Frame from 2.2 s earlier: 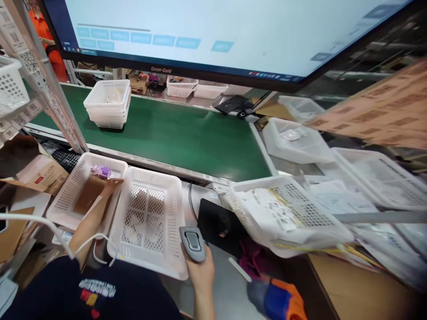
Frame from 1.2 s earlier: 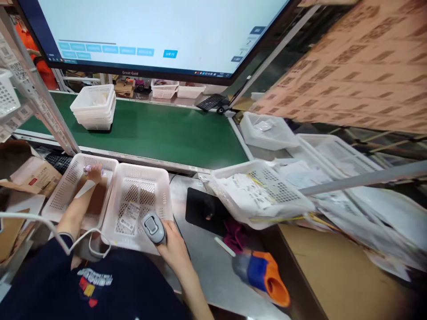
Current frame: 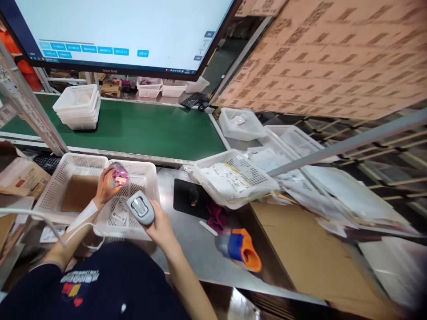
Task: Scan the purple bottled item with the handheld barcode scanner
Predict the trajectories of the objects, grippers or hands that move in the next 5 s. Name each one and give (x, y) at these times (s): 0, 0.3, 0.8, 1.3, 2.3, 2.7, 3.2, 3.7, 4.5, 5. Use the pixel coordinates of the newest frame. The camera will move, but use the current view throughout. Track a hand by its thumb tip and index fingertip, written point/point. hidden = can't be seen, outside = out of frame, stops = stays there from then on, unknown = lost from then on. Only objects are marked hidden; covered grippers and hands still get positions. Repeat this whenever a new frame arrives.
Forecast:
gray handheld barcode scanner: (141, 208) (142, 215) (141, 219) (136, 220) (161, 239) (151, 222) (140, 221) (139, 218) (133, 221) (132, 219)
purple bottled item: (119, 175) (122, 178) (125, 187) (123, 189) (132, 191) (126, 184) (125, 185) (124, 184) (122, 183) (125, 187)
left hand: (122, 182)/(115, 170) (126, 186)/(117, 174) (129, 192)/(117, 179) (131, 194)/(119, 180) (136, 205)/(135, 202) (137, 190)/(121, 172) (135, 191)/(119, 182) unknown
right hand: (140, 217)/(138, 199) (143, 225)/(141, 204) (143, 230)/(140, 208) (143, 232)/(139, 223) (153, 241)/(154, 234) (148, 229)/(148, 222) (143, 234)/(142, 225) (142, 230)/(140, 214) (141, 232)/(136, 216) (140, 230)/(137, 219)

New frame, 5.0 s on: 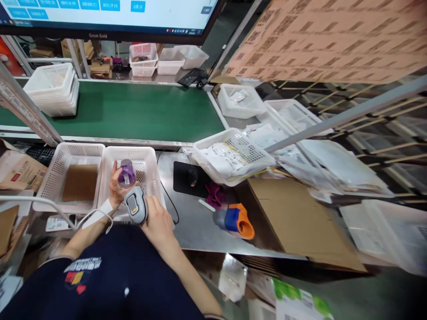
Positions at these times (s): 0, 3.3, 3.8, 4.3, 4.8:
gray handheld barcode scanner: (135, 204) (187, 198) (153, 186) (151, 197) (148, 202)
purple bottled item: (126, 173) hidden (134, 157) stops
right hand: (144, 214)/(140, 204) (177, 199)/(181, 197) (155, 198)/(153, 184) (156, 208)/(152, 193) (154, 213)/(151, 199)

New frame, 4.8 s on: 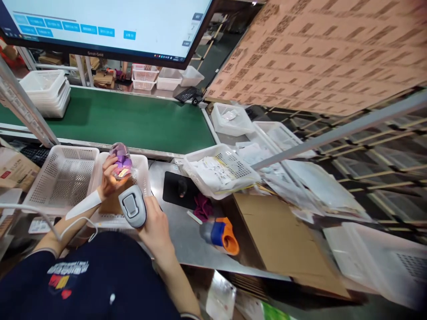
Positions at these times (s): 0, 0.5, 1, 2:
gray handheld barcode scanner: (132, 206) (134, 210) (134, 207) (139, 198)
purple bottled item: (121, 161) (118, 162) (120, 168) (114, 167)
left hand: (130, 174)/(116, 168) (127, 172)/(117, 164) (130, 176)/(113, 158) (124, 174)/(112, 161)
right hand: (136, 217)/(135, 203) (138, 220)/(137, 207) (137, 217)/(137, 203) (135, 206)/(136, 194)

